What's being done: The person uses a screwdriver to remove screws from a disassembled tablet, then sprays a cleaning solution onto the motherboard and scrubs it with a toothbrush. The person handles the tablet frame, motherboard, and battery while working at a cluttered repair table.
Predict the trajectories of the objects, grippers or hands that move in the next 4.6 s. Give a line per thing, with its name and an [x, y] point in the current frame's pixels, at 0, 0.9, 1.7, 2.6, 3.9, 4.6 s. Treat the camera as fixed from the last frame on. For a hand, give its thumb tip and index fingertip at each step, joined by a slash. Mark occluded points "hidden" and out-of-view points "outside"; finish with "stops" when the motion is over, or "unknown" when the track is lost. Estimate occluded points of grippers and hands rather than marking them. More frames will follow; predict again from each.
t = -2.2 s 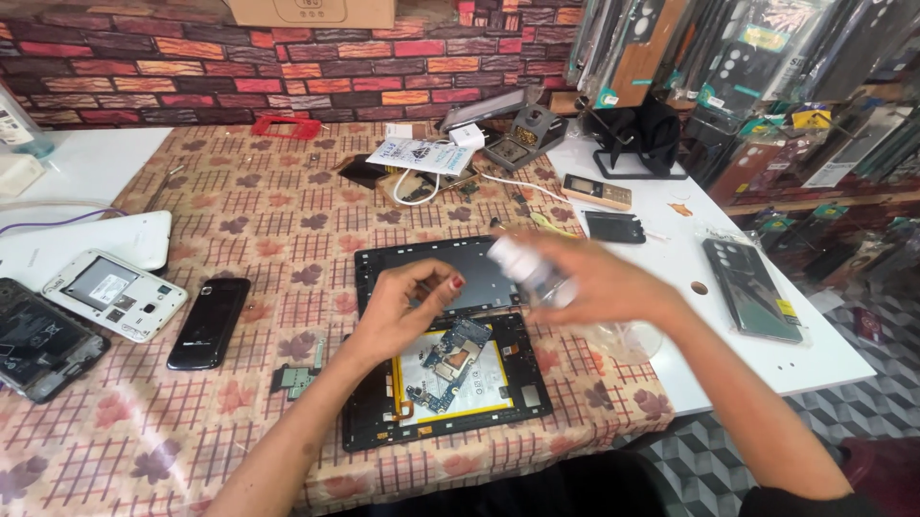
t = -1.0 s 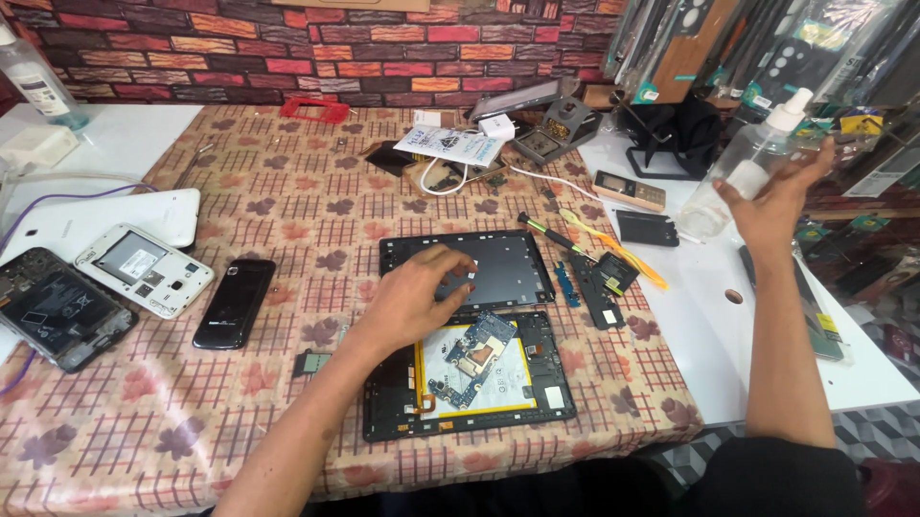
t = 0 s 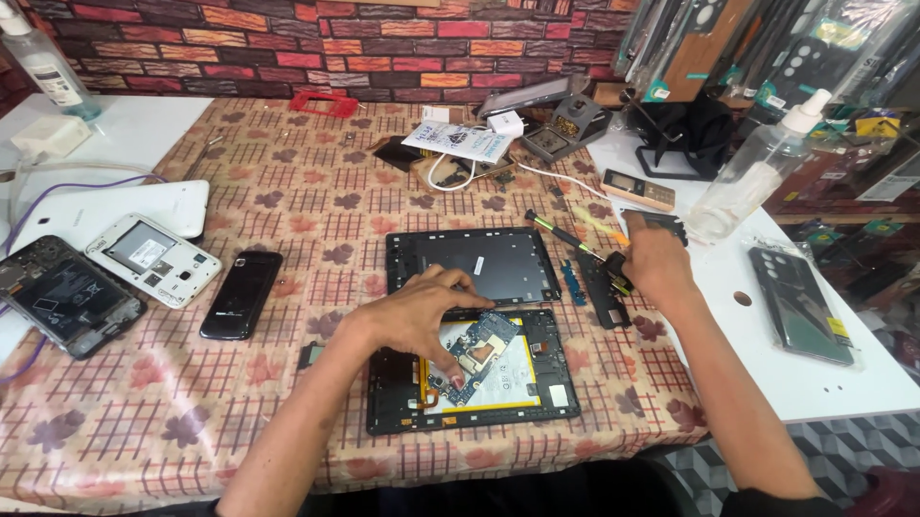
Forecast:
yellow toothbrush: [615, 236] [536, 320] [537, 317] [544, 310] [579, 315] [538, 304]
right hand: [635, 260]/[630, 217] [553, 330]/[534, 318] [555, 330]/[536, 318] [564, 322]/[545, 310] [592, 321]/[572, 309] [558, 312]/[537, 299]

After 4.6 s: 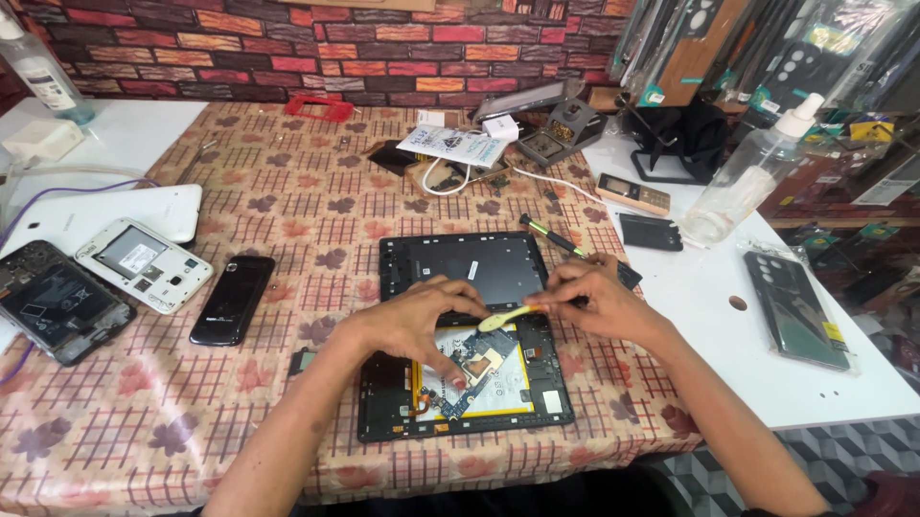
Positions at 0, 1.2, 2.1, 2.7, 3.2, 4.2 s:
yellow toothbrush: [532, 307] [531, 307] [528, 307] [533, 327] [551, 312] [503, 333]
right hand: [553, 315]/[532, 303] [546, 317]/[526, 306] [544, 318]/[527, 307] [549, 333]/[531, 326] [568, 320]/[545, 305] [529, 341]/[501, 332]

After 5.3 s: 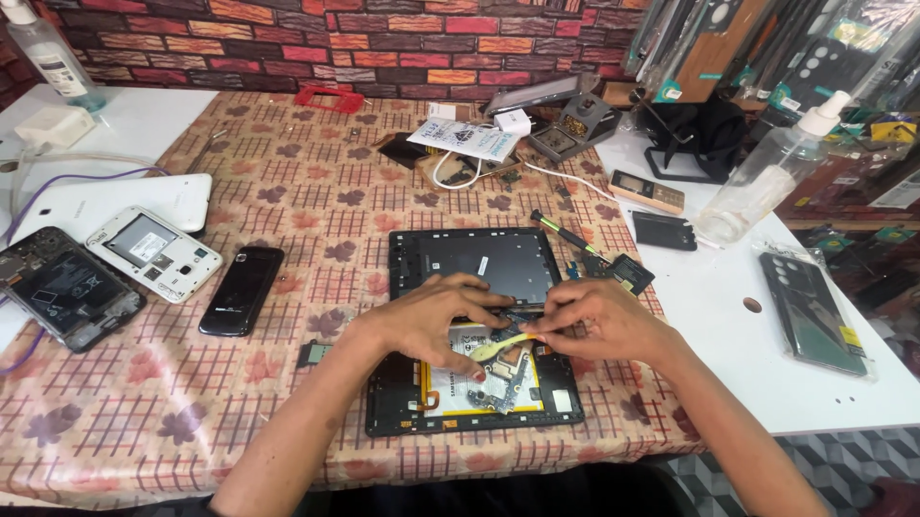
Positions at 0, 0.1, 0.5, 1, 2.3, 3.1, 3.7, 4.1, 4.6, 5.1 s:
yellow toothbrush: [529, 335] [529, 323] [554, 314] [560, 338] [526, 366] [507, 357] [509, 354] [529, 359] [532, 360] [558, 315]
blue tablet motherboard: [505, 362] [508, 360] [520, 362] [498, 356] [499, 355] [494, 358] [494, 357] [497, 359] [498, 360] [487, 369]
left hand: [470, 392]/[499, 332] [469, 392]/[494, 333] [488, 391]/[512, 308] [477, 388]/[500, 314] [474, 385]/[504, 326] stops
right hand: [546, 342]/[528, 332] [547, 332]/[532, 320] [577, 325]/[558, 308] [575, 345]/[559, 333] [538, 366]/[516, 368] [525, 356]/[504, 357] [528, 355]/[507, 350] [540, 361]/[523, 353] [546, 364]/[531, 358] [570, 326]/[554, 309]

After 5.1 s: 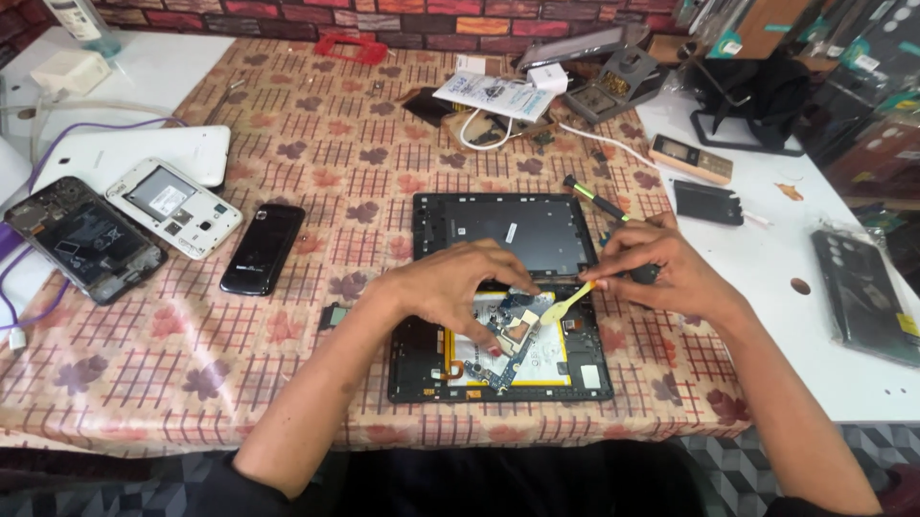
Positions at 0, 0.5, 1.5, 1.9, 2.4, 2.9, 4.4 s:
yellow toothbrush: [591, 286] [607, 254] [591, 288] [593, 294] [597, 282] [576, 277] [579, 300]
left hand: [489, 361]/[533, 294] [504, 324]/[543, 261] [461, 384]/[498, 364] [479, 376]/[533, 293] [473, 382]/[528, 294] [478, 381]/[525, 284] [481, 386]/[533, 303]
right hand: [603, 297]/[587, 279] [615, 263]/[604, 245] [606, 296]/[586, 278] [612, 302]/[589, 285] [610, 289]/[590, 271] [591, 293]/[574, 272] [591, 313]/[574, 300]

